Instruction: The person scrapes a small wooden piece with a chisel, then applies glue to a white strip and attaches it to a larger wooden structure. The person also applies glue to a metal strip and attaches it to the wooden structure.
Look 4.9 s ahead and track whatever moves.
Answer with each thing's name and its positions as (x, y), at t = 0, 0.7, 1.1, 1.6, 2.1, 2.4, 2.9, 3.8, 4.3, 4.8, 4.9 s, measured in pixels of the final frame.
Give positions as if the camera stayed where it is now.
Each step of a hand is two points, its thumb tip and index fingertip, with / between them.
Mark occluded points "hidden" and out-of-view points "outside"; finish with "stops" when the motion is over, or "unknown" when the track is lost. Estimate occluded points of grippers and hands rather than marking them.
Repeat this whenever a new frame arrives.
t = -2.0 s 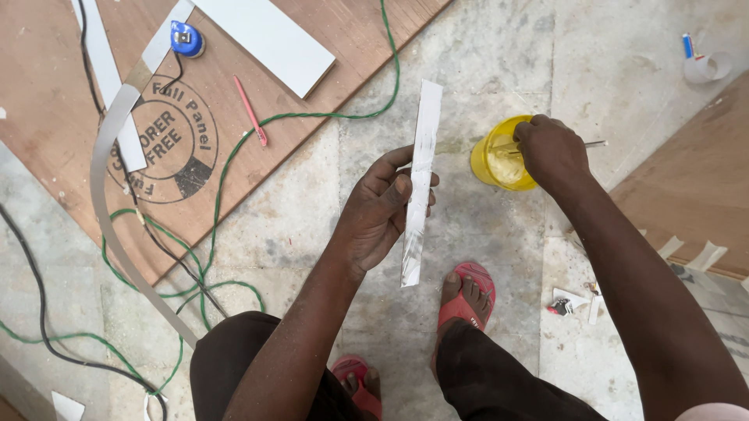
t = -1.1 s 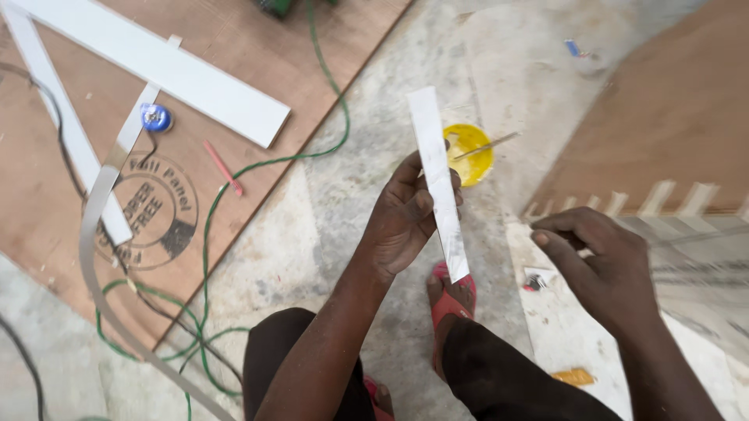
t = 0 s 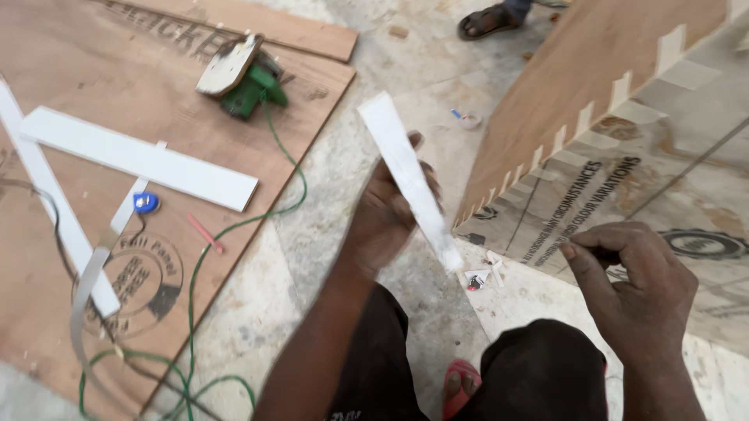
long edging strip with gold face and white back: (411, 184) (307, 136) (309, 160) (310, 152) (307, 155) (309, 157) (316, 156) (312, 148) stops
left hand: (405, 205)/(416, 138) (316, 154)/(300, 118) (312, 166)/(307, 152) (309, 154)/(311, 145) (307, 155)/(310, 148) (307, 155)/(312, 150) (314, 154)/(319, 149) (319, 158)/(316, 141) stops
right hand: (569, 244)/(585, 243) (425, 171)/(420, 166) (413, 179)/(414, 178) (412, 168)/(412, 164) (398, 182)/(397, 180) (400, 182)/(400, 181) (403, 187)/(407, 188) (392, 181)/(392, 186) stops

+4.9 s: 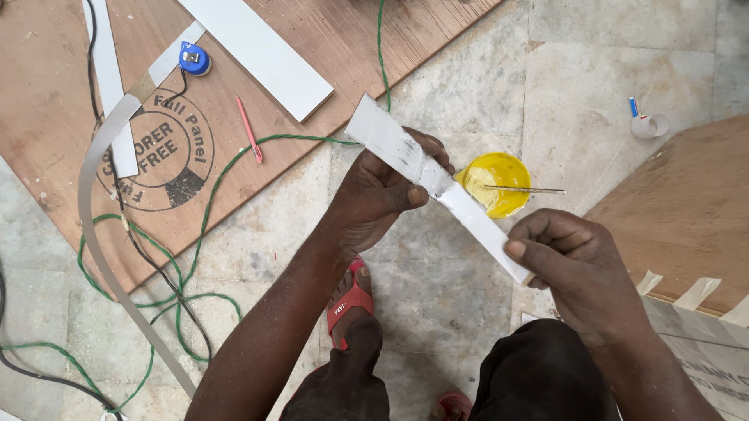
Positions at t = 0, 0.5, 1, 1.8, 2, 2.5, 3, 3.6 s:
long edging strip with gold face and white back: (413, 163) (413, 161) (403, 149) (402, 162) (411, 163) (425, 166) (564, 227) hidden
short white glue spreader strip: (486, 233) (483, 231) (546, 200) (488, 172) (484, 171) (490, 157) hidden hidden
left hand: (424, 198)/(430, 148) (423, 200)/(432, 150) (411, 185)/(417, 140) (410, 188)/(411, 148) (418, 189)/(418, 151) (431, 194)/(433, 155) (549, 276)/(561, 215) unknown
right hand: (512, 244)/(510, 246) (511, 241)/(511, 243) (569, 215)/(570, 216) (505, 171)/(503, 166) (504, 174)/(502, 169) (508, 155)/(504, 146) (628, 274)/(643, 283) outside

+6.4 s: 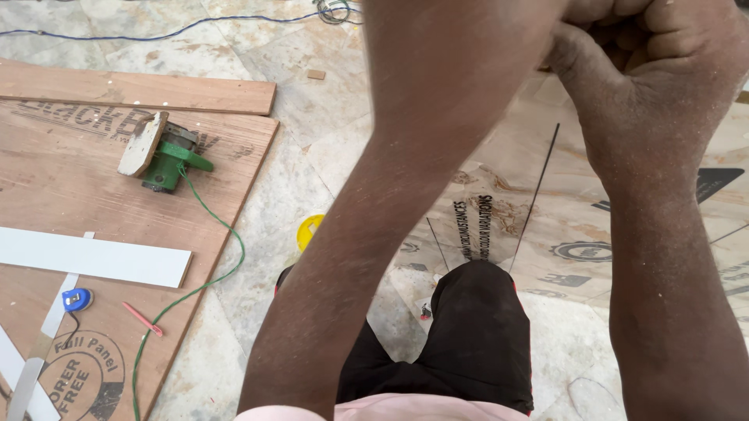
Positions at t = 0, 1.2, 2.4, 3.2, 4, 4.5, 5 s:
long edging strip with gold face and white back: hidden (543, 11) (573, 14) outside outside outside outside
left hand: outside/(514, 0) (501, 49)/(494, 12) (529, 67)/(504, 7) (517, 54)/outside (493, 83)/(461, 16) (496, 12)/outside outside
right hand: (571, 54)/(580, 57) (575, 70)/(593, 63) (584, 93)/(613, 80) (576, 27)/(601, 38) (524, 81)/(540, 91) (534, 9)/(553, 8) outside

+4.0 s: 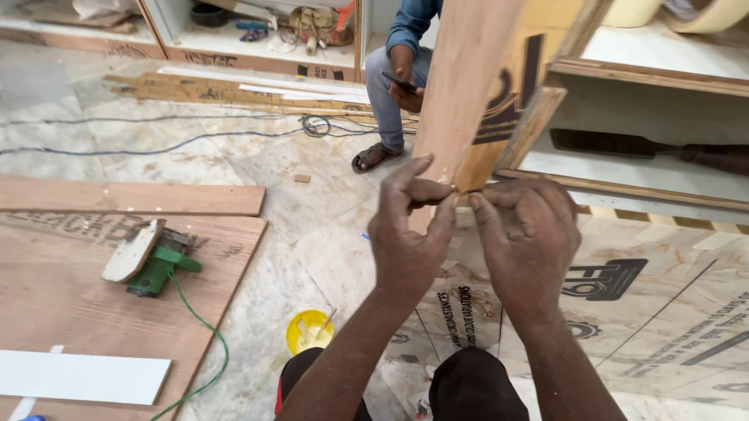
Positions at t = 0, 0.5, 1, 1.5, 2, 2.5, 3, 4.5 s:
long edging strip with gold face and white back: (515, 88) (482, 71) (473, 72) (482, 69) (480, 75) (483, 82) (498, 78) (506, 69)
left hand: (452, 198)/(423, 156) (447, 156)/(413, 109) (446, 121)/(405, 71) outside outside (500, 1)/outside (477, 113)/(430, 9) (463, 188)/(431, 105)
right hand: (475, 195)/(487, 202) (472, 154)/(484, 154) (481, 115)/(489, 125) (509, 24)/(538, 16) outside (524, 23)/outside (476, 127)/(568, 30) (476, 115)/(635, 8)

